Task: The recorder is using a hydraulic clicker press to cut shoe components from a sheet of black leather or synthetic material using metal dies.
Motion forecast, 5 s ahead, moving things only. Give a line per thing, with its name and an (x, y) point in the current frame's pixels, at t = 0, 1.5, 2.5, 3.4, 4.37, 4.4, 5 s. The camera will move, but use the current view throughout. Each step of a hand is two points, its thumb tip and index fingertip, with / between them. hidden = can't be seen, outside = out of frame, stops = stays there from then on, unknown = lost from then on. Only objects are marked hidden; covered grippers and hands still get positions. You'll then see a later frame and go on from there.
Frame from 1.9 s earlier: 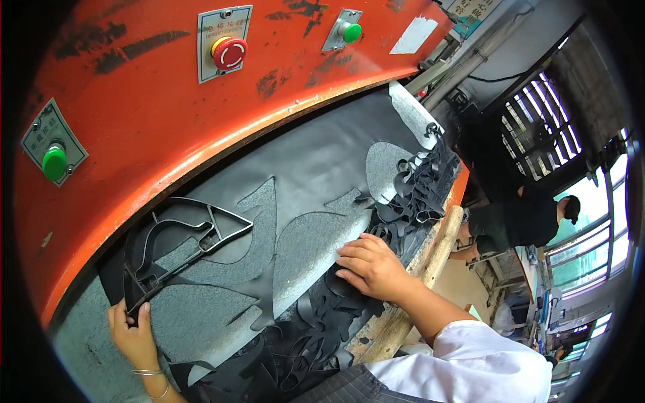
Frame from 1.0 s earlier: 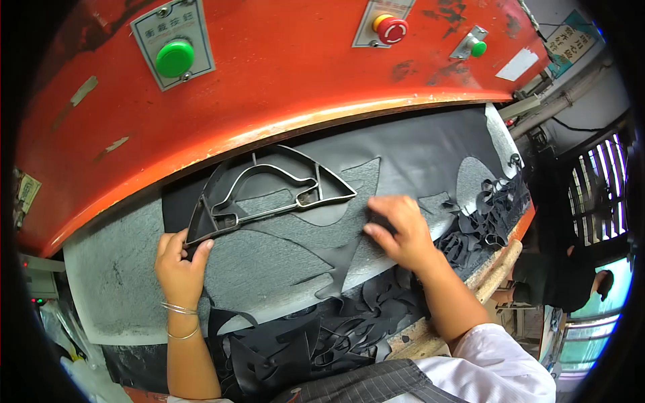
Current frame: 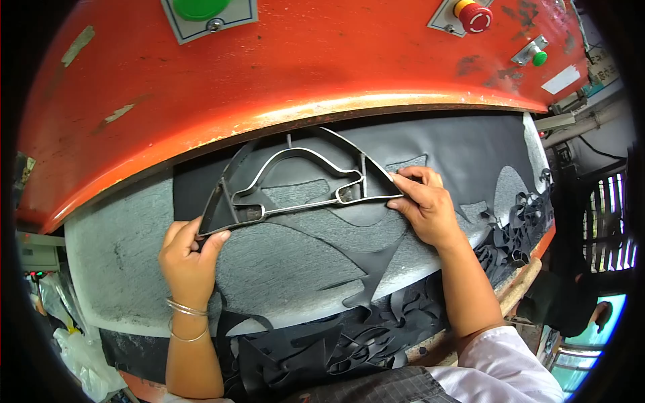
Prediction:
arched metal cutting die: (297, 179) hidden hidden (268, 323) (509, 345) (505, 347) (435, 359)
sliding press table with cutting board and wooden handle: (333, 282) (333, 282) (342, 260) (370, 239) stops
left hand: (226, 238)/(202, 221) (332, 353)/(306, 328) outside (217, 383)/(236, 362) (513, 325)/(505, 306) (508, 325)/(499, 309) (420, 325)/(406, 311)
right hand: (390, 207)/(389, 177) (591, 168)/(581, 146) (388, 400)/(385, 394) (351, 329)/(337, 305) (518, 356)/(536, 311) (518, 358)/(530, 314) (481, 365)/(475, 329)

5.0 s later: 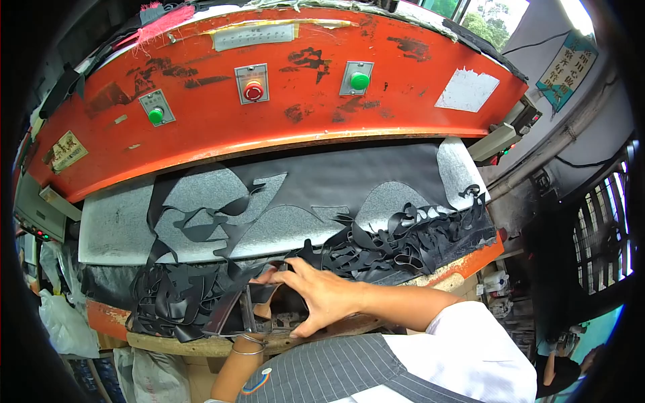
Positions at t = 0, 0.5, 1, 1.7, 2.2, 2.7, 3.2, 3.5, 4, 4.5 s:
arched metal cutting die: (260, 304) (333, 183) (317, 177) (309, 178) (334, 173) (334, 176) (334, 175) (332, 174) (336, 173) (342, 179)
left hand: (259, 275)/(260, 269) (192, 295)/(167, 270) (269, 209)/(261, 195) (277, 205)/(269, 198) (280, 205)/(274, 198) (281, 205)/(275, 197) (279, 196)/(275, 186) (281, 178)/(278, 157) (281, 179)/(280, 157) (258, 185)/(255, 179)
right hand: (302, 331)/(276, 273) (359, 206)/(342, 164) (343, 192)/(323, 160) (308, 167)/(295, 159) (332, 140)/(324, 134) (370, 177)/(373, 175) (366, 185)/(379, 158) (361, 198)/(370, 165) (362, 195)/(377, 169) (376, 181)/(394, 152)

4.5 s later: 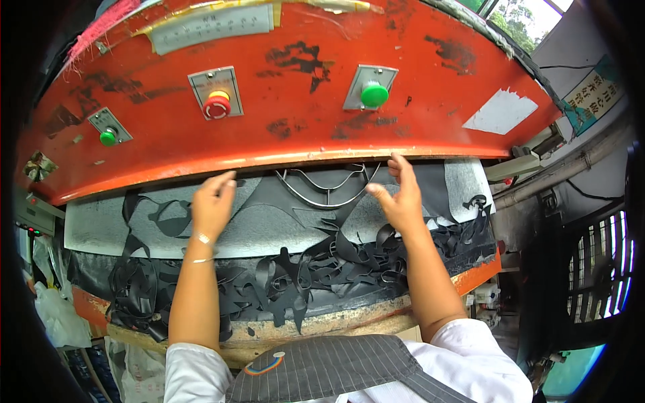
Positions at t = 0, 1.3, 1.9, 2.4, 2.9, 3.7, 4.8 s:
arched metal cutting die: (326, 181) (326, 181) (326, 235) (295, 350) (333, 376) (425, 324) (357, 154)
left hand: (229, 180)/(227, 172) (309, 344)/(298, 343) (289, 265)/(305, 247) (266, 347)/(294, 316) (285, 349)/(320, 342) (388, 288)/(388, 284) (296, 186)/(293, 172)
right hand: (367, 186)/(394, 153) (347, 312)/(340, 286) (341, 273)/(331, 231) (319, 354)/(313, 340) (333, 362)/(320, 363) (437, 290)/(435, 291) (395, 156)/(394, 152)

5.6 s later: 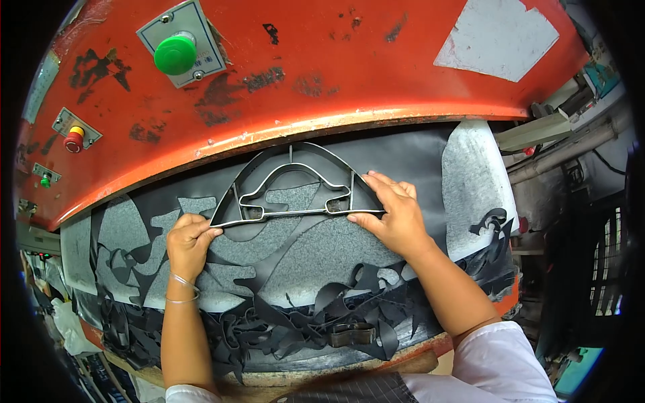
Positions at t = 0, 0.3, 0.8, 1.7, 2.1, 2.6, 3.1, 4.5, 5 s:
arched metal cutting die: (294, 186) (284, 203) (299, 207) (326, 212) (277, 191) outside outside (409, 174) (412, 187)
sliding press table with cutting board and wooden handle: (282, 297) (282, 297) (282, 297) (274, 262) (304, 265) stops
left hand: (218, 233)/(212, 224) (217, 237)/(209, 222) (41, 245)/(51, 242) (280, 396)/(275, 392) (273, 380)/(274, 375) (159, 347)/(227, 345) outside/(203, 395) (231, 363)/(196, 350) (213, 351)/(193, 338)
right hand: (352, 220)/(365, 180) (348, 230)/(367, 184) (160, 241)/(182, 198) (315, 396)/(309, 382) (304, 217)/(306, 163) (300, 388)/(273, 398) outside (365, 217)/(365, 176) (410, 248)/(433, 198)

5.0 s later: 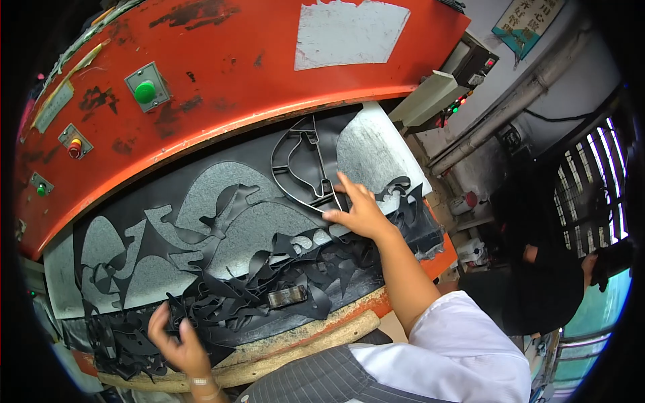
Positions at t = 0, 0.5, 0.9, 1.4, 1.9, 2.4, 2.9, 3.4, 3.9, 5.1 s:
arched metal cutting die: (305, 166) (320, 171) (326, 165) (332, 163) (334, 165) (324, 181) (316, 201) (336, 285) hidden (320, 158)
sliding press table with cutting board and wooden handle: (247, 270) (247, 270) (247, 270) (247, 270) (247, 270) (247, 270) (247, 270) (247, 270) (233, 266) (220, 247)
left hand: (187, 322)/(171, 311) (275, 193)/(272, 164) (272, 193)/(275, 162) (273, 196)/(274, 161) (277, 198)/(276, 162) (283, 201)/(278, 165) (280, 208)/(273, 178) unknown
right hand: (325, 217)/(338, 175) (333, 228)/(337, 199) (334, 226)/(339, 197) (334, 223)/(340, 195) (336, 224)/(342, 195) (336, 228)/(342, 199) (331, 227)/(339, 195) (221, 313)/(218, 272) (282, 360)/(283, 341) (304, 201)/(310, 188)

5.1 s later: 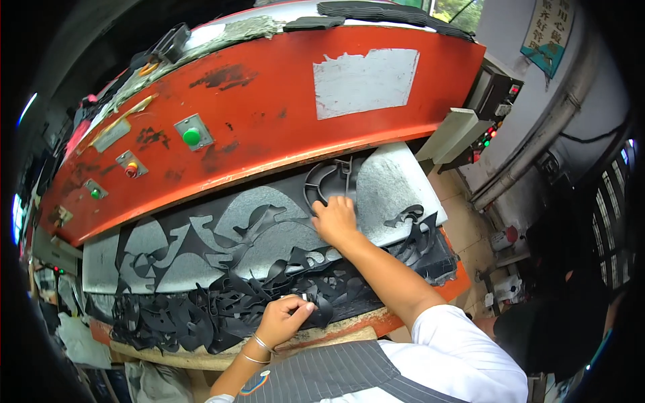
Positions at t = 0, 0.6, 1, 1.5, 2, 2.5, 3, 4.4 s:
arched metal cutting die: (331, 184) (312, 313) (275, 242) outside hidden hidden hidden hidden
bunch of black cut leather pieces: hidden hidden hidden hidden (131, 332) (87, 322) (128, 345) outside
left hand: (308, 308)/(310, 309) (291, 329)/(313, 317) (221, 347)/(214, 344) (234, 358)/(227, 351) (153, 345)/(147, 340) (83, 330)/(77, 319) (116, 339)/(121, 338) outside
right hand: (316, 220)/(322, 209) (312, 368)/(310, 344) (280, 348)/(273, 329) (280, 3)/outside (186, 78)/(183, 62) (162, 316)/(158, 307) (150, 318)/(140, 315) (182, 390)/(176, 386)

